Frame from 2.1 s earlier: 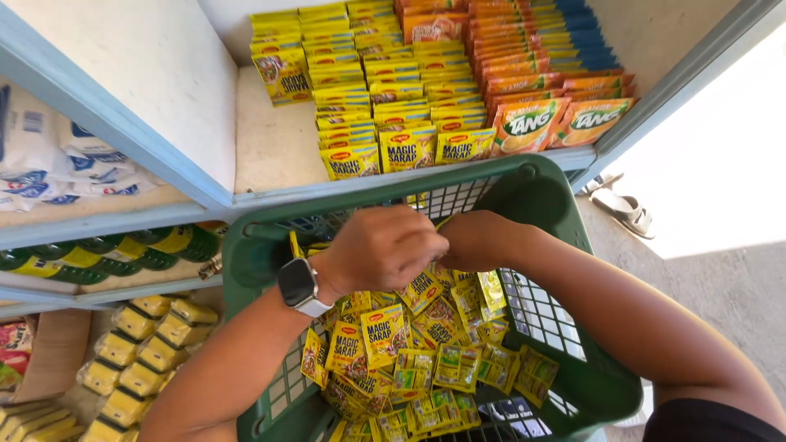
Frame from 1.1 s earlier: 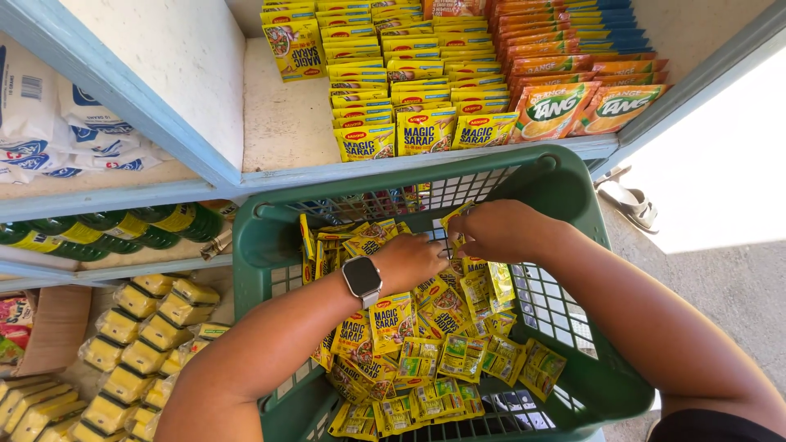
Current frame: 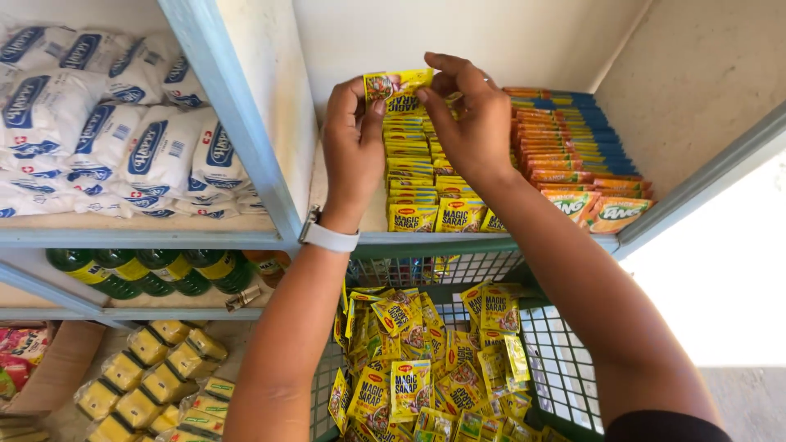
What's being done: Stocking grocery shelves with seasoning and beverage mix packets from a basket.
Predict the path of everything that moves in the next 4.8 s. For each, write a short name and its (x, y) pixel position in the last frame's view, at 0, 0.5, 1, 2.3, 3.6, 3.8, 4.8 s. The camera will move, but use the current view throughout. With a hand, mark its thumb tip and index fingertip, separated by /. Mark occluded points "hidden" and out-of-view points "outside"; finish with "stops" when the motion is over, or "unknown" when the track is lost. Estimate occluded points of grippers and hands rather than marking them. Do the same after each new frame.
yellow Magic Sarap packet: (398, 90) (365, 137) stops
left hand: (384, 102)/(385, 87) (352, 144)/(337, 122) (356, 149)/(347, 141) (376, 166)/(351, 136) (457, 359)/(462, 346) (455, 356)/(465, 319) (460, 300)/(474, 284)
right hand: (420, 88)/(427, 60) (378, 127)/(381, 119) (379, 139)/(383, 131) (383, 135)/(385, 128) (457, 294)/(461, 287) (454, 293)/(462, 283) (477, 256)/(466, 265)

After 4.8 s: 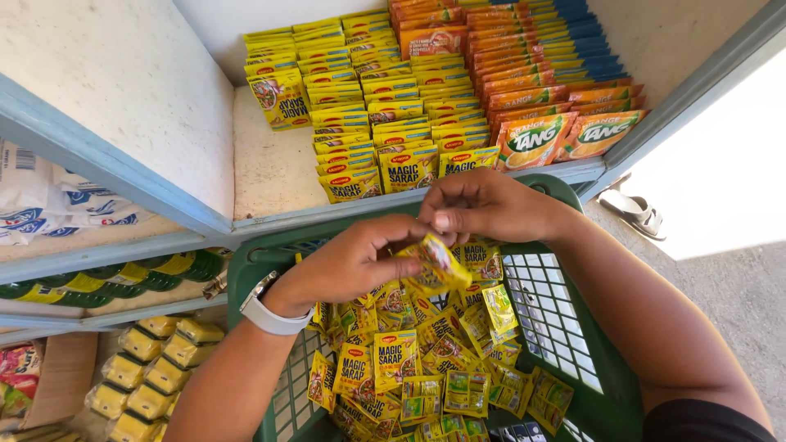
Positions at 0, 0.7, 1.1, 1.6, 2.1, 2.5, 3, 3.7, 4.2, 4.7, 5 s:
yellow Magic Sarap packet: (434, 265) (411, 240) (405, 231) (407, 245) (407, 233) (407, 225) (400, 225) (403, 231) (411, 241) (424, 200) (412, 207)
left hand: (423, 275)/(439, 252) (410, 219)/(411, 207) (399, 211)/(397, 197) (394, 217)/(403, 212) (394, 216)/(402, 201) (401, 206)/(400, 191) (397, 208)/(400, 197) (399, 214)/(401, 200) (395, 219)/(385, 223) (403, 212)/(377, 165) (405, 215)/(395, 175)
right hand: (437, 219)/(429, 228) (424, 241)/(427, 225) (427, 202)/(427, 196) (426, 210)/(413, 199) (419, 204)/(413, 200) (419, 205)/(419, 192) (417, 208)/(415, 200) (415, 214)/(420, 201) (414, 222)/(421, 216) (453, 165)/(450, 166) (444, 179)/(439, 180)

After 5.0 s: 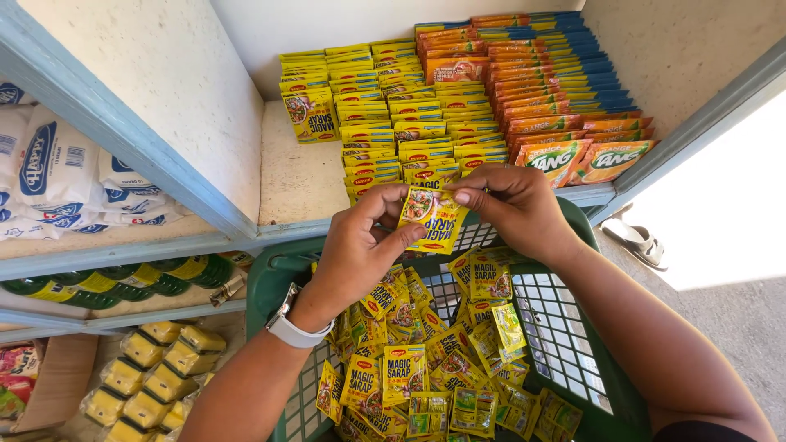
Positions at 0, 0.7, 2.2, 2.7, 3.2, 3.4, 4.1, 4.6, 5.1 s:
yellow Magic Sarap packet: (432, 220) (354, 80) (328, 116) (329, 119) (308, 101) stops
yellow Magic Sarap packet: hidden hidden hidden hidden hidden hidden hidden (462, 311) (464, 245)
left hand: (421, 229)/(413, 192) (334, 152)/(309, 129) (348, 148)/(321, 121) (350, 148)/(320, 125) (329, 131)/(305, 100) (406, 161)/(412, 151) (450, 324)/(451, 307) (451, 309)/(450, 300) (439, 246)/(438, 243)
right hand: (458, 198)/(453, 199) (385, 59)/(386, 43) (334, 100)/(331, 92) (331, 97)/(332, 82) (382, 217)/(398, 204) (422, 293)/(440, 270) (461, 283)/(463, 270) (477, 263)/(458, 261) (465, 203)/(447, 224)

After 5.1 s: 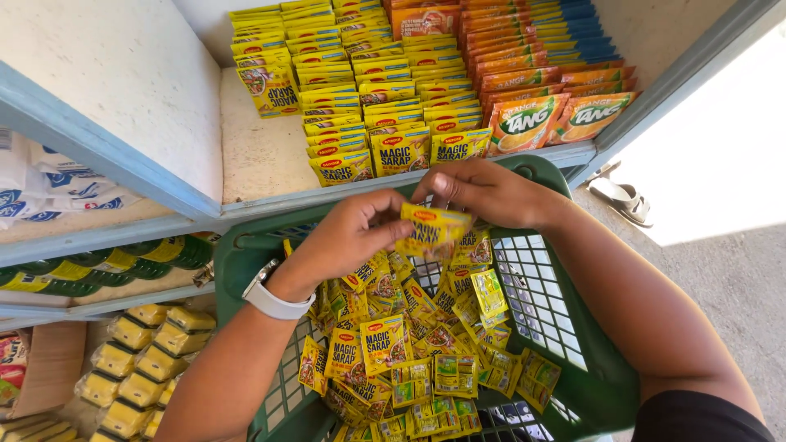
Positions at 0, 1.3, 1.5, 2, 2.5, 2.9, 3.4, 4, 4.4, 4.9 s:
yellow Magic Sarap packet: (432, 232) (276, 104) (281, 106) (282, 104) (279, 89) stops
yellow Magic Sarap packet: hidden hidden hidden hidden hidden hidden hidden hidden (434, 293) (420, 277)
left hand: (411, 231)/(410, 227) (276, 108)/(244, 89) (283, 112)/(250, 91) (302, 119)/(260, 95) (304, 120)/(253, 96) (307, 92)/(252, 53) (459, 236)/(466, 227) (432, 296)/(435, 288) (428, 300)/(427, 290) (429, 276)/(421, 253)
right hand: (433, 187)/(418, 207) (292, 86)/(299, 78) (299, 91)/(305, 83) (308, 87)/(311, 74) (300, 70)/(302, 47) (377, 142)/(373, 131) (416, 159)/(415, 147) (415, 167)/(420, 162) (410, 176)/(413, 170) (452, 272)/(408, 234)

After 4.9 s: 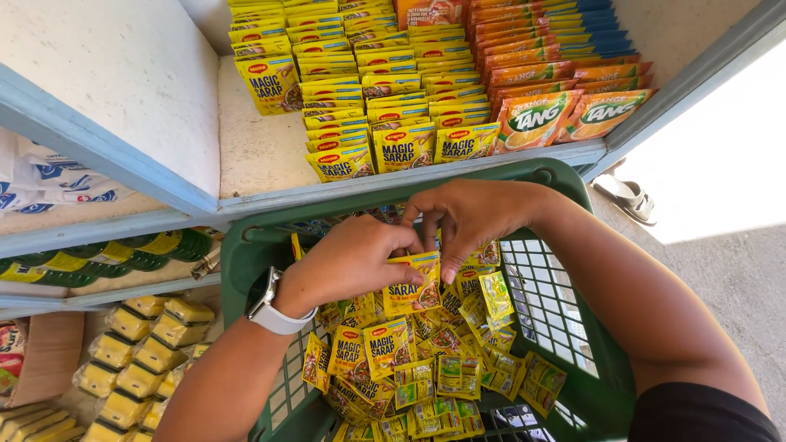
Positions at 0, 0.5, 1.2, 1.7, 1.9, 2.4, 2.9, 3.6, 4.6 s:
yellow Magic Sarap packet: (411, 284) (389, 184) (295, 90) (277, 95) (278, 98) (282, 99) (284, 98) hidden (257, 110)
left hand: (420, 283)/(413, 258) (403, 215)/(384, 153) (285, 80)/(281, 66) (264, 101)/(266, 70) (266, 111)/(268, 73) (261, 108)/(258, 70) (277, 110)/(261, 71) (301, 97)/(268, 48) (432, 300)/(436, 286)
right hand: (444, 280)/(400, 238) (420, 187)/(427, 174) (331, 73)/(335, 56) (301, 80)/(308, 70) (303, 86)/(311, 73) (310, 80)/(317, 69) (315, 71)/(320, 66) (354, 122)/(363, 111) (426, 257)/(438, 242)

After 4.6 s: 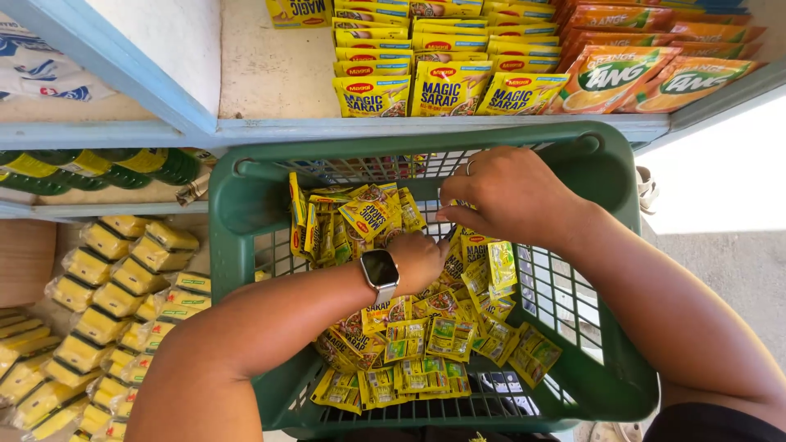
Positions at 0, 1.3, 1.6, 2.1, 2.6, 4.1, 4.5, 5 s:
yellow Magic Sarap packet: hidden (460, 220) (511, 136) (413, 157) outside (319, 14) (320, 15) (311, 10)
left hand: (430, 260)/(436, 247) (467, 203)/(459, 183) (468, 187)/(458, 146) (406, 146)/(420, 120) outside (311, 34)/outside (314, 36)/outside (317, 29)/outside
right hand: (445, 217)/(460, 202) (480, 247)/(453, 195) (515, 160)/(506, 130) (502, 160)/(485, 84) outside outside outside (365, 5)/outside

